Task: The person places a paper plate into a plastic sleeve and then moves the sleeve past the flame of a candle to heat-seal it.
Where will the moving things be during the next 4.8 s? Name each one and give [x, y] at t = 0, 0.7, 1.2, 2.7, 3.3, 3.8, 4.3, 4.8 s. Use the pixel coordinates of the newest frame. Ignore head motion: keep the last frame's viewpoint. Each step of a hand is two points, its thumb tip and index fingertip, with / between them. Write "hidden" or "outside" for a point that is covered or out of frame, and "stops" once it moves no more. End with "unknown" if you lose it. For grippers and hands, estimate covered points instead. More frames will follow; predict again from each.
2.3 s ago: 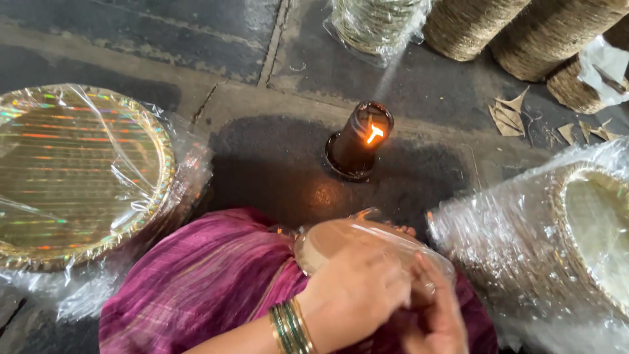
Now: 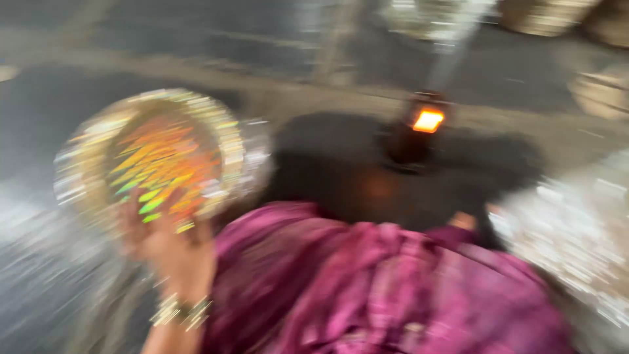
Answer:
gold paper plate in plastic sleeve: [157, 162] [145, 171] stops
gold paper plate in plastic sleeve: hidden [506, 283] [419, 214] [422, 226] [367, 175] [392, 218] [385, 230] [393, 188]
left hand: [193, 213]/[177, 191] [391, 229]/[398, 219] [355, 204]/[360, 182] [454, 197]/[434, 208] [373, 214]/[368, 169] [397, 256]/[408, 239] [408, 303]/[405, 303] [379, 208]/[370, 187]

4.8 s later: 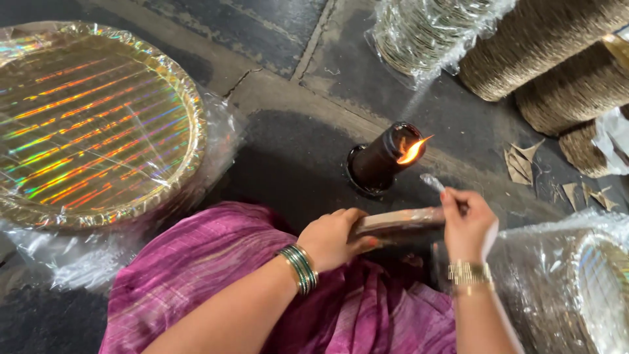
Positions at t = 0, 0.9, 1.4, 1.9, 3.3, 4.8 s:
gold paper plate in plastic sleeve: [391, 224] [391, 290] [258, 124] [114, 128] stops
gold paper plate in plastic sleeve: [604, 293] [604, 293] hidden hidden [376, 249] [402, 290]
left hand: [374, 241]/[365, 217] [397, 351]/[426, 346] [132, 186]/[49, 134] [160, 183]/[131, 151] [330, 232]/[343, 215] [446, 270]/[430, 274]
right hand: [445, 195]/[448, 194] [468, 342]/[454, 314] unknown

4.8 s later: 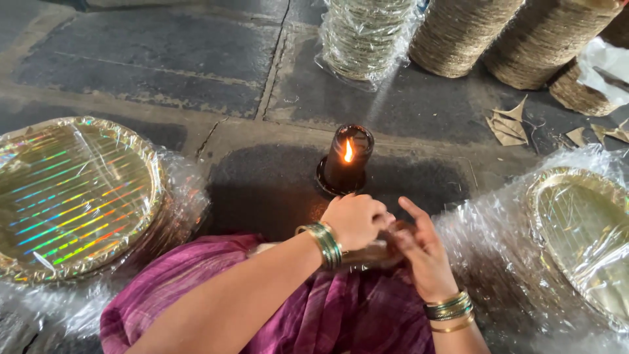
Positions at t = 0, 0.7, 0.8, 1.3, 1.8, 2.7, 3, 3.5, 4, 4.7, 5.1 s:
gold paper plate in plastic sleeve: [354, 251] [333, 193] [334, 193] [346, 254] [324, 243] [353, 205] [359, 263] [291, 143] [88, 177] stops
gold paper plate in plastic sleeve: [588, 241] [588, 241] [588, 241] [588, 241] [588, 241] [588, 241] [588, 241] hidden hidden [425, 269] [358, 206]
left hand: [387, 221]/[379, 230] [305, 210]/[302, 178] [304, 211]/[303, 179] [342, 319]/[336, 318] [339, 263]/[338, 255] [301, 220]/[310, 194] [344, 289]/[364, 272] [160, 208]/[127, 181] [150, 201]/[111, 178] [323, 215]/[337, 219] [282, 201]/[292, 176]
right hand: [406, 229]/[398, 204] [363, 147]/[367, 145] [365, 148]/[369, 146] [435, 258]/[411, 241] unknown

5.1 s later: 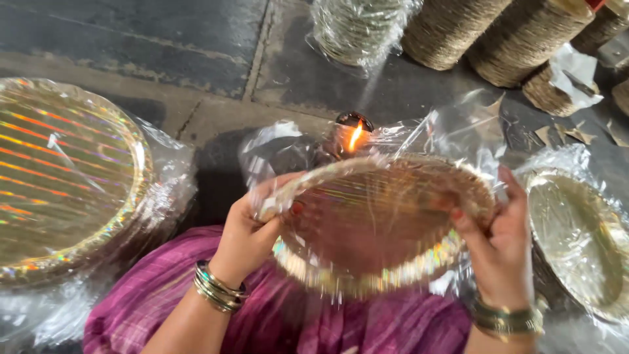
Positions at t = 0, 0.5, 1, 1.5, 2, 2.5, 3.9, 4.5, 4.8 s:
gold paper plate in plastic sleeve: [378, 224] [349, 235] [364, 235] [371, 254] [370, 225] [333, 207] [342, 201] [357, 229] [356, 279]
left hand: [294, 217]/[303, 188] [299, 229]/[304, 210] [297, 218]/[289, 219] [416, 241]/[426, 224] [351, 217]/[343, 212] [312, 232]/[321, 195] [314, 226]/[309, 217] [327, 244]/[341, 221] [363, 333]/[394, 323]
right hand: [450, 219]/[478, 187] [440, 242]/[423, 197] [474, 213]/[462, 217] [462, 215]/[422, 188] [401, 196]/[400, 195] [374, 164]/[375, 165] [379, 155]/[383, 154] [414, 199]/[415, 194] [443, 302]/[418, 276]

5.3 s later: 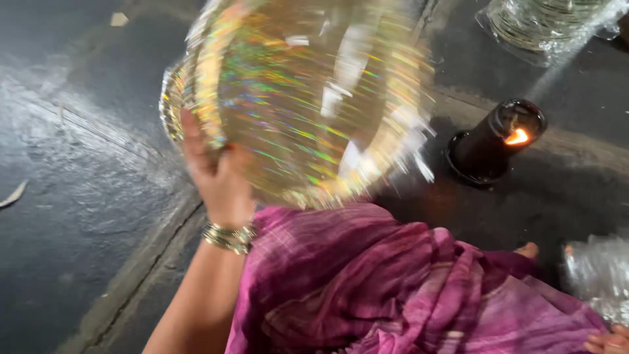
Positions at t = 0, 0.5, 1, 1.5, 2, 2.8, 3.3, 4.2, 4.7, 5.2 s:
gold paper plate in plastic sleeve: [307, 98] [220, 108] stops
gold paper plate in plastic sleeve: outside outside outside [510, 268] [468, 212] [466, 257] [462, 239] [453, 213] [444, 258] [474, 222]
left hand: [235, 150]/[190, 110] [384, 179]/[383, 140] [429, 243]/[438, 239] [428, 212]/[437, 201] [410, 190]/[414, 177] [480, 208]/[484, 211] [542, 200]/[507, 227] [420, 216]/[450, 197] [437, 337]/[430, 332] [455, 215]/[452, 198]

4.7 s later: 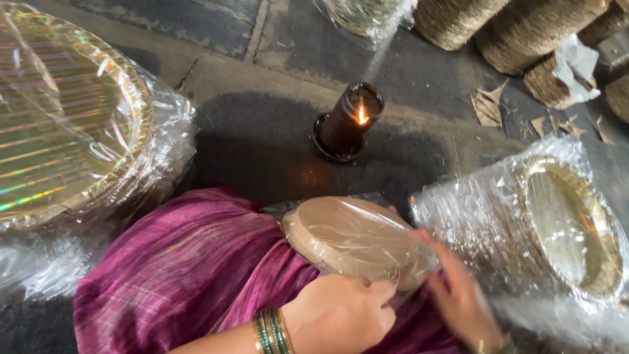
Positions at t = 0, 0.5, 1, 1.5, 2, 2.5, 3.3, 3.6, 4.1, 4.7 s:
gold paper plate in plastic sleeve: [356, 244] [373, 205] [350, 174] [368, 240] [241, 125] [161, 123] stops
gold paper plate in plastic sleeve: [570, 228] [570, 228] [570, 228] [570, 228] [570, 228] [570, 228] [570, 228] [585, 236] [397, 273] [367, 199]
left hand: [371, 326]/[364, 323] [363, 205]/[355, 189] [315, 193]/[319, 177] [381, 288]/[412, 278] [113, 204]/outside [256, 168]/[246, 129] [341, 216]/[348, 212] [344, 220]/[352, 216] [346, 216]/[352, 216] [302, 189]/[316, 169]
right hand: [431, 273]/[420, 234] [413, 178]/[415, 177] [384, 127]/[389, 127] [448, 265]/[439, 241] unknown

